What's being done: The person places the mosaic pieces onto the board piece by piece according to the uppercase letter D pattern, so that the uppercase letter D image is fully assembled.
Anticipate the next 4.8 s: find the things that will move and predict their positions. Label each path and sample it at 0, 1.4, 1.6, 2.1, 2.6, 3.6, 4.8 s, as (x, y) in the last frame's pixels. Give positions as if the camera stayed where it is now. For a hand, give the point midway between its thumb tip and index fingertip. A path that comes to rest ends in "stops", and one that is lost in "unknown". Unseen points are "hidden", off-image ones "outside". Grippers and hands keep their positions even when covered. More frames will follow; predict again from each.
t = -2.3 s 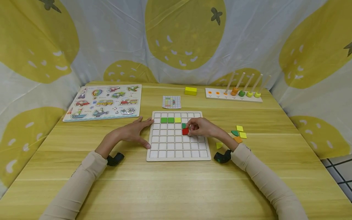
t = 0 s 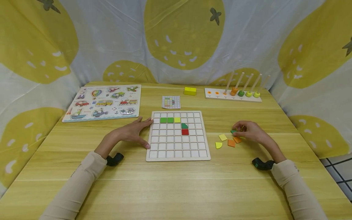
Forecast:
green quarter-circle tile: (233, 131) (229, 128) (224, 127) (211, 127) (201, 132) (187, 138) (185, 138)
right hand: (230, 132) (226, 125) (223, 125) (210, 126) (200, 130) (185, 137) (184, 137)

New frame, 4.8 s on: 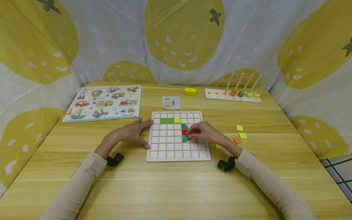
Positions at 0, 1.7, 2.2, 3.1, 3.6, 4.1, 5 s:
yellow quarter-circle tile: (218, 147) (218, 147) (219, 145) (209, 137) (192, 138) (182, 142) (178, 145)
right hand: (184, 137) (226, 129) (217, 144) (207, 138) (190, 140) (180, 143) (176, 146)

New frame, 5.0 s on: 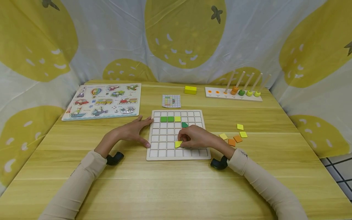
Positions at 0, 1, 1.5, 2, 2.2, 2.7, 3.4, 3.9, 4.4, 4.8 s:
orange square tile: (238, 139) (238, 139) (238, 139) (238, 139) (238, 139) (238, 138) (232, 131) (218, 129) (199, 131) (188, 134)
right hand: (177, 145) (177, 143) (200, 133) (228, 133) (233, 137) (235, 138) (230, 132) (217, 130) (198, 132) (187, 135)

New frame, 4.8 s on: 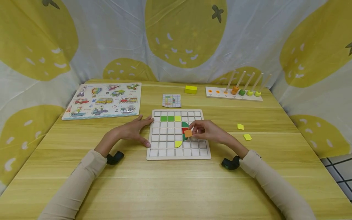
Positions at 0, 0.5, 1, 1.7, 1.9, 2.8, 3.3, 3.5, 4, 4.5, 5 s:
orange square tile: (188, 133) (182, 135) (174, 140) (171, 144) stops
orange square tile: (232, 142) (232, 142) (232, 142) (232, 142) (232, 142) (232, 142) (232, 142) (232, 142) (232, 141) (231, 139) (224, 136)
right hand: (187, 135) (180, 136) (173, 142) (169, 145) (169, 145) (197, 135) (220, 135) (225, 137) (231, 143) (230, 142) (224, 137)

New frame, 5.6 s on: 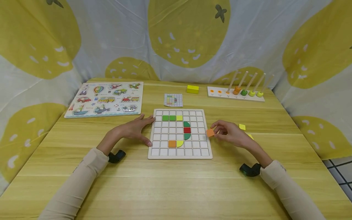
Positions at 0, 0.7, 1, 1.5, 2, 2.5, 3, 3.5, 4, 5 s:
orange square tile: (210, 133) (187, 134) (182, 135) (172, 140) (166, 143) stops
right hand: (209, 133) (187, 135) (181, 138) (171, 141) (165, 143) (163, 144) (163, 145) (163, 145) (166, 143) (213, 135)

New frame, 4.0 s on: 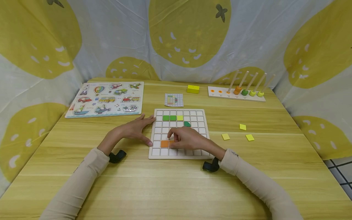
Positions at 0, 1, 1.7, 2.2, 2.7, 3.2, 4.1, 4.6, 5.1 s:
yellow square tile: (225, 137) (225, 137) (225, 137) (226, 137) (221, 132) (205, 129) (181, 129) (171, 133) (166, 135)
right hand: (166, 143) (214, 135) (224, 136) (224, 137) (219, 134) (203, 131) (179, 131) (169, 135) (164, 137)

